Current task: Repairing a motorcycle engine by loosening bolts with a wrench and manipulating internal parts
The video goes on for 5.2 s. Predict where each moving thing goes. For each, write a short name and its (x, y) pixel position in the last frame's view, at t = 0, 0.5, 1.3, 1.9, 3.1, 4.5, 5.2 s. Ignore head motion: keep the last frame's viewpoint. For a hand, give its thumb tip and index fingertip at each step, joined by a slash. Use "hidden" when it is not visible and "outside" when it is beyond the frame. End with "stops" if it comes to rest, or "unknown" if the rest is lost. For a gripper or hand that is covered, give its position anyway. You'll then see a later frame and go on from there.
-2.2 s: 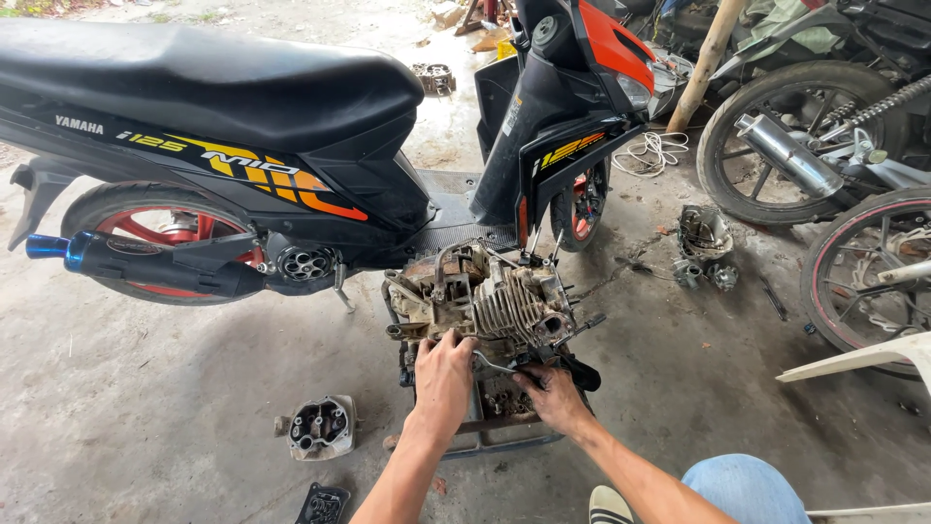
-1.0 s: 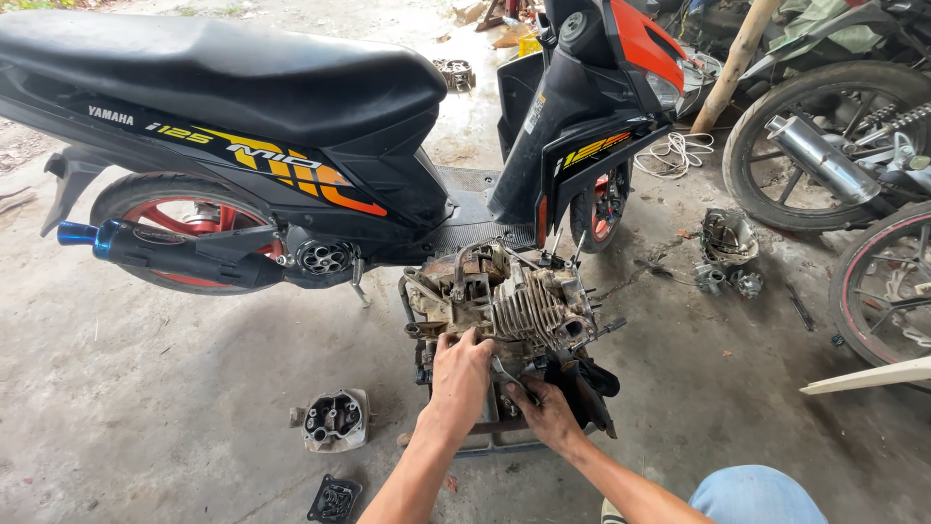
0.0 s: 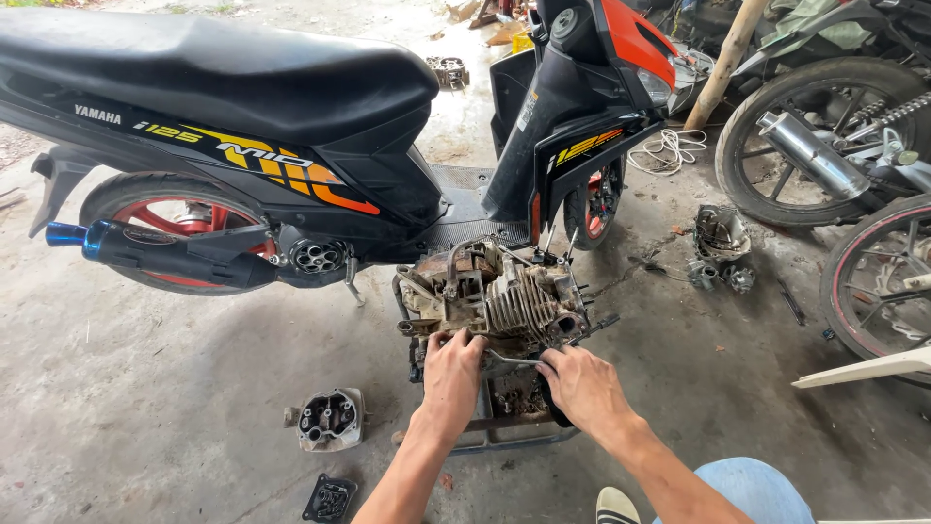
right hand: (544, 367)/(549, 368) (541, 365)/(544, 369) (532, 368)/(533, 370) (525, 371)/(523, 375) (530, 390)/(526, 388) (537, 365)/(548, 362) (534, 354)/(558, 359)

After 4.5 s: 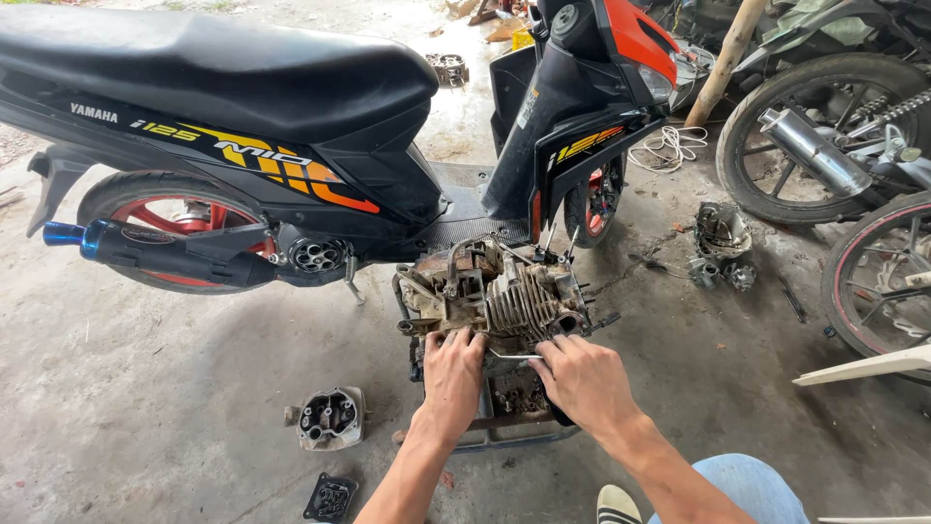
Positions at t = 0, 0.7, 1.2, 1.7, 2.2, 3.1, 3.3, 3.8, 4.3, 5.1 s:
right hand: (536, 359)/(546, 357) (533, 350)/(556, 354) (536, 357)/(554, 359) (530, 357)/(545, 358) (528, 357)/(541, 357) (536, 370)/(550, 377) (538, 368)/(546, 376) (541, 356)/(546, 348) (538, 346)/(549, 347) (525, 348)/(556, 355)

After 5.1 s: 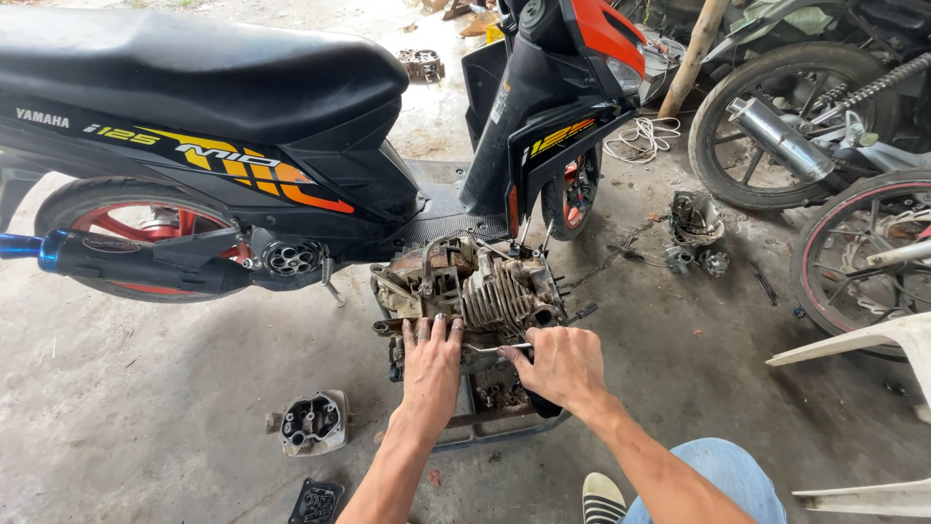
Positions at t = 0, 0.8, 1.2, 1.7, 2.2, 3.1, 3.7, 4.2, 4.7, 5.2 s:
silver offset ring wrench: (512, 346) (511, 351) (498, 366) (479, 364) (466, 363) (458, 361) (459, 361) (454, 371) (461, 367) (463, 370)
left hand: (440, 359)/(458, 324) (461, 357)/(459, 337) (436, 368)/(437, 359) (418, 366)/(416, 361) (402, 367)/(402, 354) (393, 374)/(401, 354) (395, 373)/(401, 359) (401, 371)/(408, 354) stops
right hand: (504, 350)/(535, 355) (514, 357)/(541, 355) (500, 372)/(527, 372) (478, 367)/(502, 368) (468, 363)/(488, 367) (457, 364)/(480, 368) (472, 361)/(489, 365) (467, 377)/(474, 382) (478, 378)/(488, 375) (479, 370)/(485, 379)

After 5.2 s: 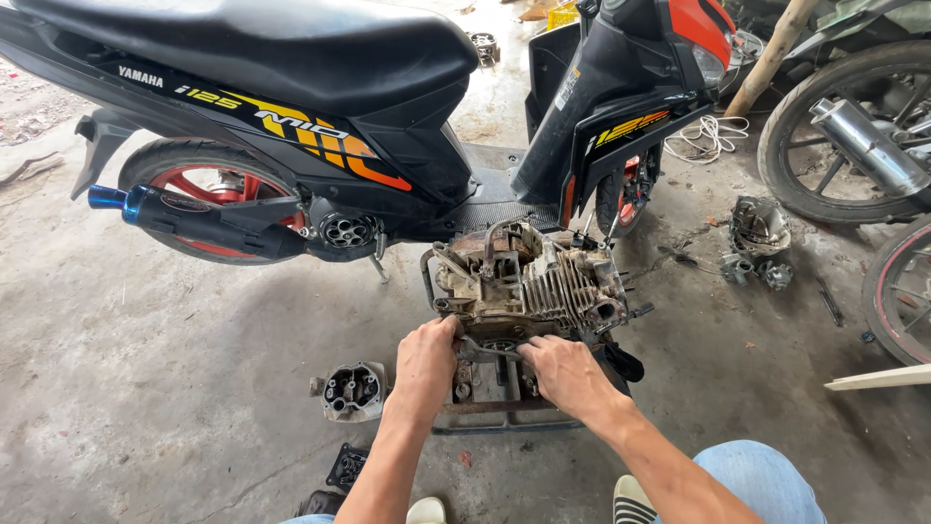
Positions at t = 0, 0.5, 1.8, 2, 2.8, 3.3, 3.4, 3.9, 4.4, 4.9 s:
left hand: (447, 341)/(456, 338) (455, 345)/(453, 337) (453, 337)/(459, 333) (450, 340)/(456, 338) (449, 338)/(450, 330) (444, 343)/(447, 334) (444, 337)/(449, 331) (443, 345)/(456, 327) (443, 354)/(452, 337) (451, 361)/(462, 337)
right hand: (526, 354)/(530, 363) (520, 342)/(526, 337) (520, 360)/(521, 366) (520, 361)/(514, 359) (524, 340)/(519, 340) (516, 341)/(518, 341) (516, 339)/(515, 337) (521, 334)/(526, 331) (522, 348)/(528, 343) (524, 344)/(527, 345)

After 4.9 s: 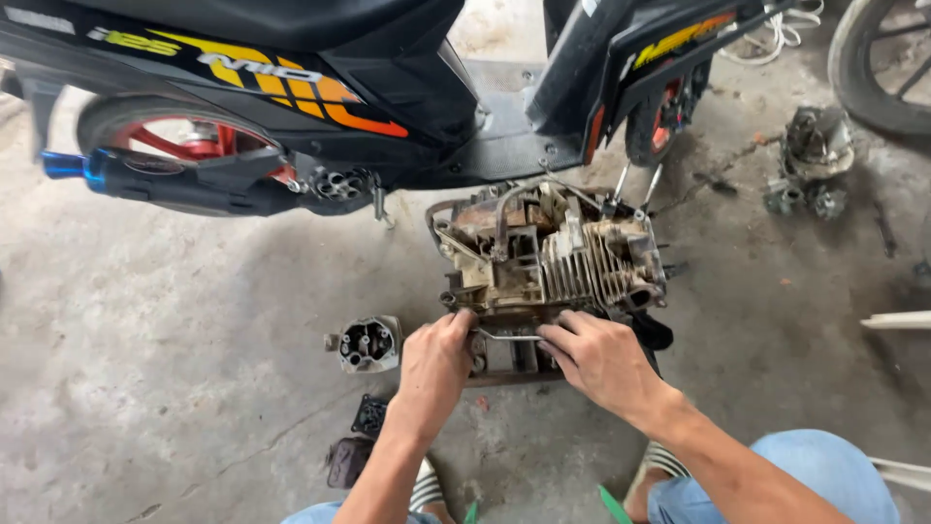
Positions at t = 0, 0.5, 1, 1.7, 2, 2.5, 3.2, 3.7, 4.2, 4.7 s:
silver offset ring wrench: (528, 338) (526, 343) (522, 344) (535, 344) (527, 340) (521, 357) (531, 344) (525, 353) (529, 359) (527, 347)
left hand: (459, 349)/(471, 324) (459, 346)/(469, 324) (469, 338)/(482, 325) (463, 347)/(462, 341) (461, 340)/(453, 345) (459, 341)/(457, 341) (464, 341)/(463, 334) (468, 342)/(462, 338) (467, 346)/(459, 346) (461, 355)/(458, 348)
right hand: (544, 339)/(547, 339) (545, 349)/(540, 338) (545, 358)/(547, 366) (545, 350)/(556, 340) (538, 346)/(547, 334) (535, 379)/(537, 366) (567, 346)/(562, 346) (561, 362)/(551, 359) (545, 368)/(538, 360) (542, 362)/(546, 347)

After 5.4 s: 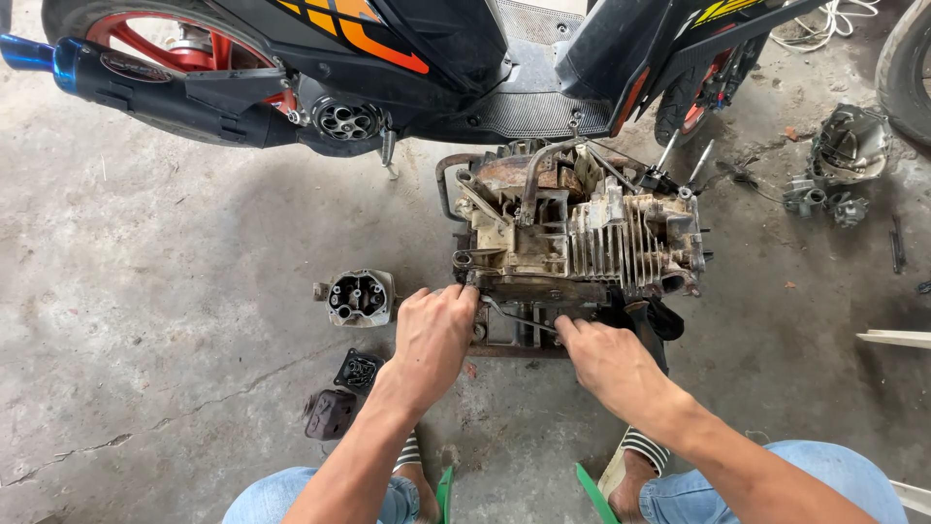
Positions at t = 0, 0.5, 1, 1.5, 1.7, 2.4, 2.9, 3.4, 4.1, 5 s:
left hand: (460, 317)/(468, 301) (469, 315)/(462, 315) (471, 305)/(461, 310) (477, 303)/(467, 304) (478, 303)/(467, 305) (470, 306)/(465, 307) (471, 303)/(464, 307) (470, 315)/(471, 307) (465, 315)/(475, 304) (470, 308)/(473, 300)
right hand: (575, 338)/(567, 331) (572, 349)/(573, 339) (556, 346)/(560, 327) (564, 327)/(573, 321) (571, 328)/(575, 313) (583, 329)/(604, 330) (563, 334)/(587, 318) (553, 327)/(585, 335) (551, 322)/(581, 337) (549, 318)/(574, 335)

